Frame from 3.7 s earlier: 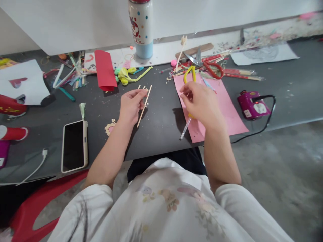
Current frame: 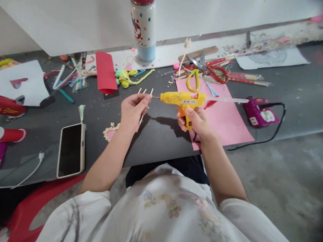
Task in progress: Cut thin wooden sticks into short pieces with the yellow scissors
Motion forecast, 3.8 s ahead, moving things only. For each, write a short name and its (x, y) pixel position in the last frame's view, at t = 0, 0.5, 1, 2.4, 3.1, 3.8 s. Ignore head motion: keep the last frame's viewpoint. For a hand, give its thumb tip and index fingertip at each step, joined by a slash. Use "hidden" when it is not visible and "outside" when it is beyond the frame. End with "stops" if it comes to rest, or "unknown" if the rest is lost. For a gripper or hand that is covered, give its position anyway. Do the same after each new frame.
yellow hot glue gun: (185, 101) (188, 100) (190, 111) (190, 109) (190, 109) hidden
tiny cut wooden piece: (151, 96) (145, 94) (144, 94) (142, 92) (153, 99) (156, 102)
left hand: (152, 95)/(150, 97) (147, 93)/(145, 95) (144, 94)/(144, 95) (142, 92)/(142, 94) (153, 98)/(152, 101) (157, 101)/(155, 104)
right hand: (186, 107)/(179, 117) (186, 107)/(182, 111) (193, 119)/(200, 112) (152, 105)/(151, 106) (160, 100)/(162, 99) (162, 103)/(164, 101)

